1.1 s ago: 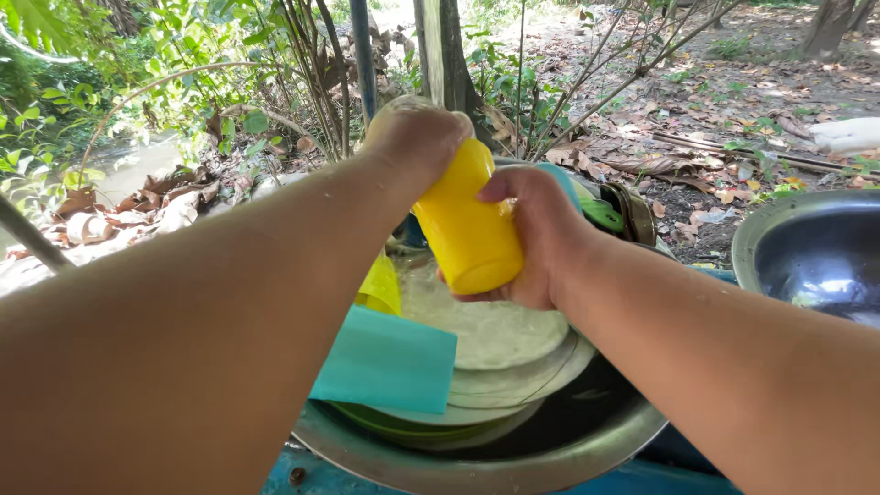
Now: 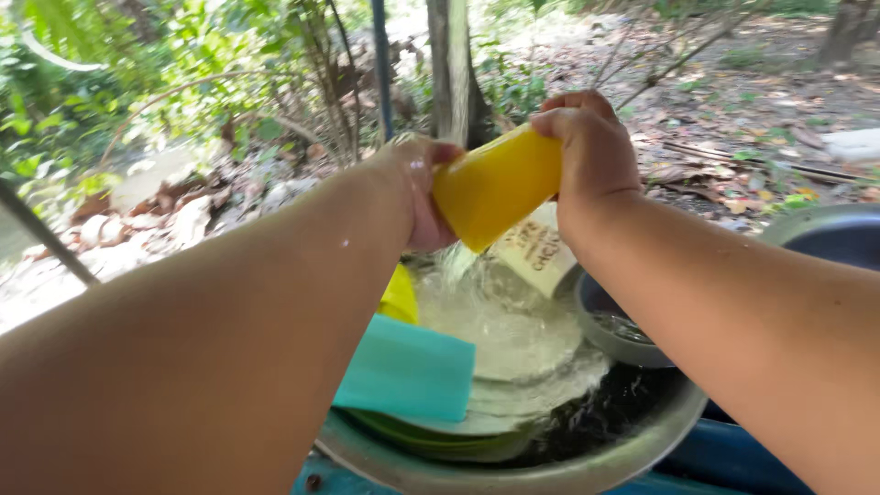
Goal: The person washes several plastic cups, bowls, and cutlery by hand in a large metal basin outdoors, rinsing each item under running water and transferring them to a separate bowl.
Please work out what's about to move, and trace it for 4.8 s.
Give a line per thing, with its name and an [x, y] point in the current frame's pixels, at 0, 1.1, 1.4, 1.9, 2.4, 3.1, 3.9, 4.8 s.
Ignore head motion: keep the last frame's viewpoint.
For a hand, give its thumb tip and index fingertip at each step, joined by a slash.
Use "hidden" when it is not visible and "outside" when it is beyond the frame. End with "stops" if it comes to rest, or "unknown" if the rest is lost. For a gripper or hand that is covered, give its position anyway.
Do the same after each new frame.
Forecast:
opaque golden-yellow plastic cup: [499, 186] outside stops
turquoise plastic cup: [406, 368] [406, 368] [406, 368] [424, 342] [484, 238] [493, 230] [526, 190] [851, 188]
left hand: [463, 144]/[486, 163] [604, 190]/[616, 175] [490, 211]/[495, 198] [426, 278]/[431, 273] [507, 107]/[514, 110] [485, 128]/[462, 128] [495, 120]/[497, 143] [695, 154]/[677, 149]
right hand: [540, 118]/[538, 109] [708, 211]/[714, 197] [518, 317]/[530, 325] [441, 348]/[453, 283] [479, 229]/[486, 181] [514, 187]/[466, 218] [570, 158]/[547, 160] [839, 137]/outside

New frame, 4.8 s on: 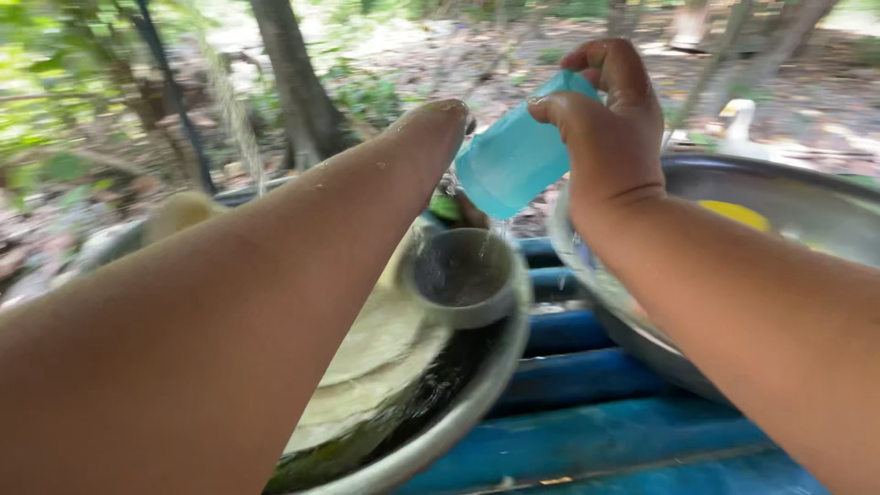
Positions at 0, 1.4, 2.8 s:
translucent lemon-yellow plastic cup: hidden [179, 352] [290, 202]
left hand: [475, 135]/[465, 132] [216, 290]/[226, 276] [282, 133]/[291, 127]
right hand: [542, 107]/[562, 68] [242, 368]/[262, 307] [317, 171]/[260, 186]

